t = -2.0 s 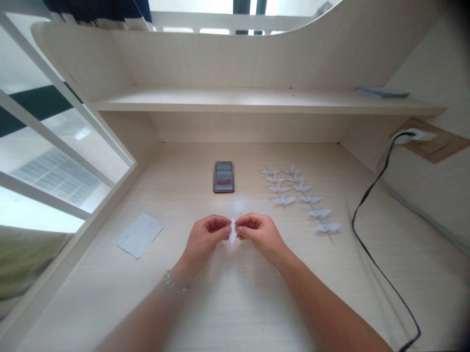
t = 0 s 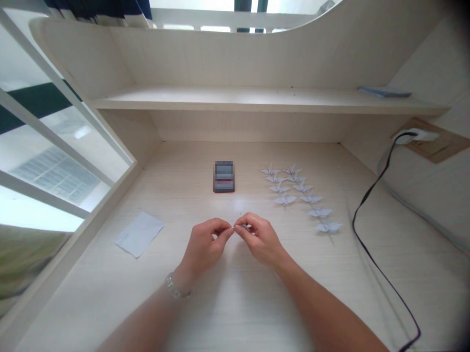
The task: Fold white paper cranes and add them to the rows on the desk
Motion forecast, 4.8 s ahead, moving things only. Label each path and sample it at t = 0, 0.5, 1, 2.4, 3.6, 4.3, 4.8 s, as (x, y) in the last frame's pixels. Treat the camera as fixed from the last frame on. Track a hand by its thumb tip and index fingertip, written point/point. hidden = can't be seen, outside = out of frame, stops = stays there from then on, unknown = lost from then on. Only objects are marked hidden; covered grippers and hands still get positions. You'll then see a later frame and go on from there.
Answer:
partly folded white paper crane: (235, 227) (236, 222) (237, 220) (244, 219) (234, 220) stops
left hand: (233, 230)/(234, 234) (233, 227)/(233, 233) (233, 227)/(233, 233) (228, 223)/(229, 228) (234, 226)/(234, 225) (235, 229)/(232, 215) (235, 229)/(232, 217)
right hand: (237, 227)/(234, 230) (236, 227)/(236, 219) (238, 226)/(239, 217) (250, 212)/(249, 216) (241, 222)/(239, 213) (240, 222)/(235, 214) (240, 222)/(236, 219)

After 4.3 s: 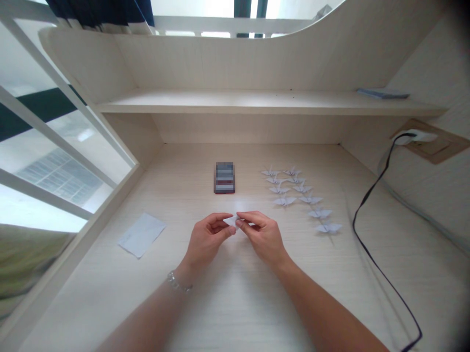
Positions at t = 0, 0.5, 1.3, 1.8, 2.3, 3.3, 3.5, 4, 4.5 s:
left hand: (235, 230)/(232, 217) (235, 230)/(232, 218) (233, 227)/(229, 226) (232, 226)/(230, 223) (234, 228)/(234, 227) (234, 230)/(236, 228) (234, 230)/(235, 227) (238, 232)/(236, 233) (236, 230)/(236, 228)
right hand: (239, 223)/(235, 215) (239, 223)/(236, 220) (230, 237)/(232, 228) (235, 227)/(235, 219) (235, 226)/(235, 223) (239, 221)/(236, 224) (240, 219)/(236, 222) (239, 221)/(239, 222) (235, 227)/(236, 224)

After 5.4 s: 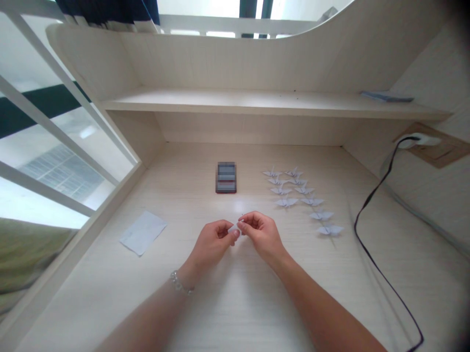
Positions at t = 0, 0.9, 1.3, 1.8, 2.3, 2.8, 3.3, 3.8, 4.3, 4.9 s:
left hand: (240, 232)/(238, 238) (239, 233)/(237, 241) (241, 234)/(238, 241) (239, 227)/(241, 234) (234, 224)/(233, 227) (231, 221)/(232, 216) (231, 223)/(231, 213) (231, 224)/(229, 217) stops
right hand: (239, 224)/(241, 222) (241, 223)/(240, 228) (241, 222)/(241, 229) (239, 224)/(239, 225) (234, 231)/(234, 237) (239, 226)/(235, 220) (238, 226)/(234, 216) (236, 228)/(234, 220) (236, 229)/(238, 226) (237, 223)/(237, 226)

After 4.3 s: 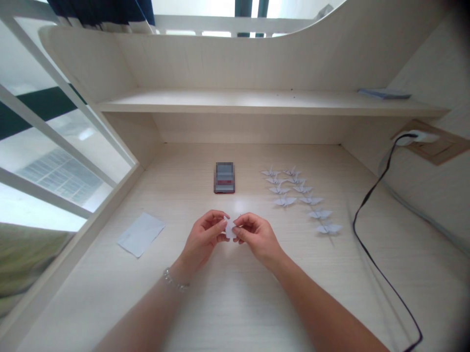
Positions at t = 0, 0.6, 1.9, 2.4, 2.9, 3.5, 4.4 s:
left hand: (226, 222)/(227, 219) (227, 223)/(226, 217) (231, 224)/(220, 211) (235, 229)/(227, 216) (235, 229)/(228, 219) (227, 223)/(232, 218) (230, 226)/(229, 221)
right hand: (234, 230)/(236, 226) (235, 224)/(236, 226) (230, 232)/(232, 239) (235, 225)/(236, 230) (235, 224)/(238, 231) (237, 232)/(237, 238) (235, 229)/(238, 235)

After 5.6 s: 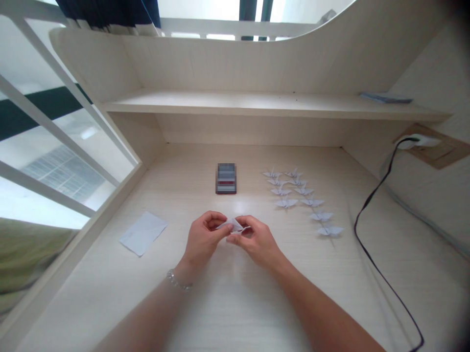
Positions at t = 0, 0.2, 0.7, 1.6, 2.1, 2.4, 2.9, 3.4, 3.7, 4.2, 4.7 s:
partly folded white paper crane: (234, 225) (238, 223) (241, 223) (246, 225) (240, 220) (236, 223) (236, 222) (231, 225) stops
left hand: (233, 227)/(226, 221) (235, 227)/(231, 223) (234, 227)/(231, 226) (240, 232)/(241, 239) (237, 226)/(237, 230) (235, 224)/(235, 231) (234, 225)/(234, 229) (232, 223)/(229, 234) (229, 220)/(229, 227) (228, 219)/(228, 225) (219, 213)/(219, 220)
right hand: (228, 237)/(231, 224) (237, 224)/(232, 227) (239, 223)/(238, 230) (241, 221)/(242, 216) (239, 223)/(243, 230) (236, 224)/(239, 231) (234, 228)/(239, 235) (235, 233)/(235, 241) (235, 233)/(234, 242) (234, 232)/(233, 239) (233, 233)/(238, 239)

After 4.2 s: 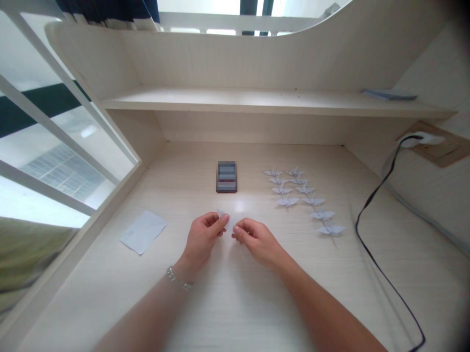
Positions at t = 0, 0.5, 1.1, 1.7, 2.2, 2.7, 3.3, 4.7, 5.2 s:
partly folded white paper crane: (229, 225) (230, 225) (233, 223) (235, 223) (235, 222) (237, 227) (238, 232) stops
left hand: (229, 218)/(229, 224) (220, 212)/(220, 219) (228, 220)/(223, 214) (232, 223)/(227, 217) (234, 226)/(231, 220) (237, 230)/(236, 226) (238, 229)/(237, 226) (238, 233)/(240, 231) (237, 232)/(240, 229)
right hand: (235, 231)/(234, 238) (235, 232)/(239, 238) (244, 222)/(242, 219) (242, 224)/(240, 218) (241, 225)/(237, 223) stops

